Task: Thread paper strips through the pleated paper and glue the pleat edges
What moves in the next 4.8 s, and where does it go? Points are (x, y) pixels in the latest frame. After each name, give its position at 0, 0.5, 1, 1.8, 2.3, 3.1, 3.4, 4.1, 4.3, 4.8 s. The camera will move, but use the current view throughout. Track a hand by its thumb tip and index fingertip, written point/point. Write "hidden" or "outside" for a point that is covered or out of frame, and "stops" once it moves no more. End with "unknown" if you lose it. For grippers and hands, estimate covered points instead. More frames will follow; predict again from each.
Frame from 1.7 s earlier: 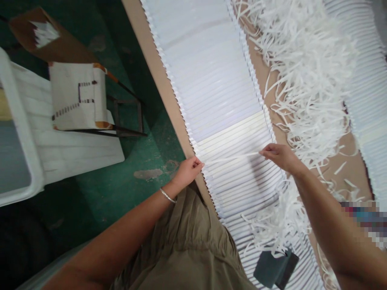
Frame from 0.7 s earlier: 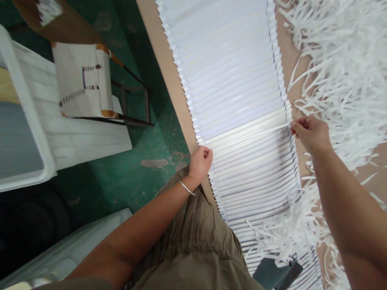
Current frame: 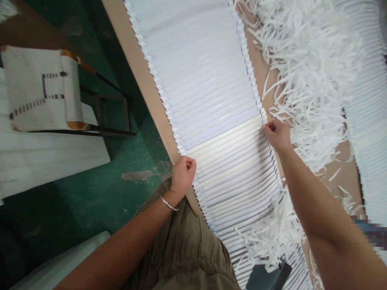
white paper strip: hidden hidden hidden (226, 205) (218, 184) (231, 142) (231, 140) (227, 138) stops
left hand: (194, 161)/(193, 165) (196, 160)/(192, 165) (197, 181)/(195, 181) (223, 210)/(220, 215) (200, 184)/(198, 190) (190, 158)/(190, 161) (191, 157)/(190, 160) (191, 157)/(190, 160) (192, 156)/(190, 160) (189, 158)/(186, 157)
right hand: (264, 127)/(266, 129) (263, 128)/(265, 128) (247, 236)/(249, 230) (226, 206)/(227, 209) (233, 185)/(236, 187) (267, 131)/(270, 133) (266, 128)/(269, 130) (261, 122)/(263, 124) (261, 122)/(262, 124) (269, 137)/(270, 138)

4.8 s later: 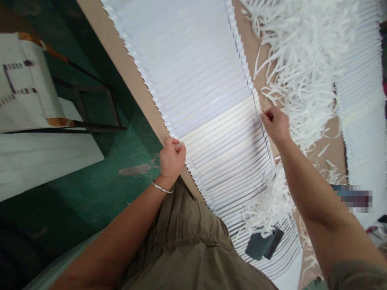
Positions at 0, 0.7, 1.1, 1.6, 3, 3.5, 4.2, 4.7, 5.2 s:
white paper strip: hidden (265, 193) (247, 188) (224, 177) (224, 112) (251, 141) (223, 123) (223, 117) (220, 117)
left hand: (183, 146)/(180, 145) (191, 172)/(191, 169) (222, 186)/(219, 193) (225, 177)/(221, 183) (183, 141)/(184, 143) (238, 148)/(242, 147) (184, 142)/(184, 147) (184, 140)/(184, 144) (184, 139)/(183, 144)
right hand: (261, 119)/(262, 120) (264, 195)/(268, 190) (250, 188)/(243, 186) (225, 179)/(221, 176) (262, 104)/(262, 106) (265, 144)/(265, 144) (259, 109)/(259, 112) (256, 101)/(258, 103) (254, 99)/(256, 102)

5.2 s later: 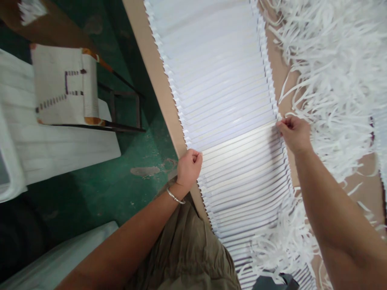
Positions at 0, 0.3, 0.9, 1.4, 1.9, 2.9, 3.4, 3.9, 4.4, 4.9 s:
small bunch of white paper strips: (282, 245) (282, 245) (282, 245) (282, 245) (275, 238) (268, 212) stops
white paper strip: hidden hidden hidden hidden hidden hidden (263, 158) (235, 177) (224, 168) (238, 140)
left hand: (200, 155)/(199, 159) (200, 154)/(198, 159) (200, 154)/(198, 156) (190, 176)/(188, 170) (163, 174)/(164, 168) (173, 158)/(176, 154) (212, 167)/(215, 167) (226, 179)/(227, 179) (190, 169)/(184, 176) (197, 155)/(197, 159)
right hand: (278, 123)/(280, 126) (275, 123)/(278, 125) (280, 126)/(284, 126) (289, 225)/(290, 227) (283, 226)/(290, 217) (267, 157)/(267, 158) (263, 162)/(265, 160) (231, 179)/(228, 180) (253, 168)/(254, 172) (275, 134)/(276, 136)

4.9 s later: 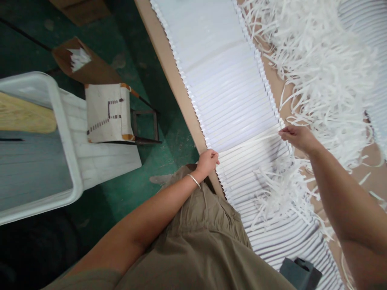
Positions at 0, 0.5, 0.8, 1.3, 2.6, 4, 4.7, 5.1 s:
white paper strip: hidden hidden hidden hidden (260, 178) (248, 140) (248, 135) (246, 134)
right hand: (279, 134)/(280, 136) (279, 125)/(282, 127) (280, 124)/(282, 125) (276, 123)/(278, 124) (258, 183)/(260, 189) (280, 130)/(283, 134) (278, 120)/(280, 122) (275, 119)/(279, 120)

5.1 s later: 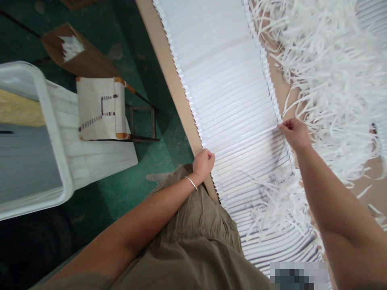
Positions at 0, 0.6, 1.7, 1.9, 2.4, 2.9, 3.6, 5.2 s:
white paper strip: hidden hidden (238, 171) (235, 162) (245, 143) (246, 137) (243, 136) hidden
left hand: (212, 155)/(211, 159) (212, 155)/(210, 158) (218, 170)/(219, 174) (209, 165)/(207, 170) (209, 155)/(209, 159) (210, 153)/(210, 156) (210, 151)/(210, 155) (235, 177)/(235, 180)
right hand: (279, 126)/(282, 128) (276, 127)/(279, 128) (251, 175)/(253, 179) (261, 163)/(261, 168) (280, 134)/(282, 139) (281, 124)/(281, 126) (275, 121)/(277, 122) (240, 182)/(242, 182)

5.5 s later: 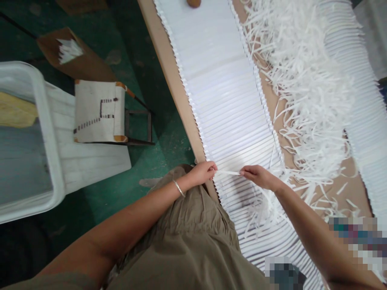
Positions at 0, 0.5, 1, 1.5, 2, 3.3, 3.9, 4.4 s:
white paper strip: (230, 172) (239, 146) (242, 135) (242, 135) (240, 134) hidden hidden hidden
white paper strip: hidden hidden hidden hidden hidden (265, 176) (230, 169) (231, 154)
left hand: (214, 174)/(217, 174) (209, 155)/(209, 159) (210, 149)/(210, 152) (210, 148)/(210, 152) (210, 148)/(209, 152) (212, 160)/(214, 159) (228, 170)/(226, 173) (204, 154)/(205, 156)
right hand: (240, 174)/(242, 179) (268, 138)/(272, 142) (272, 125)/(273, 127) (271, 124)/(273, 126) (268, 121)/(270, 123) (266, 176)/(266, 176) (227, 170)/(231, 170) (254, 156)/(258, 160)

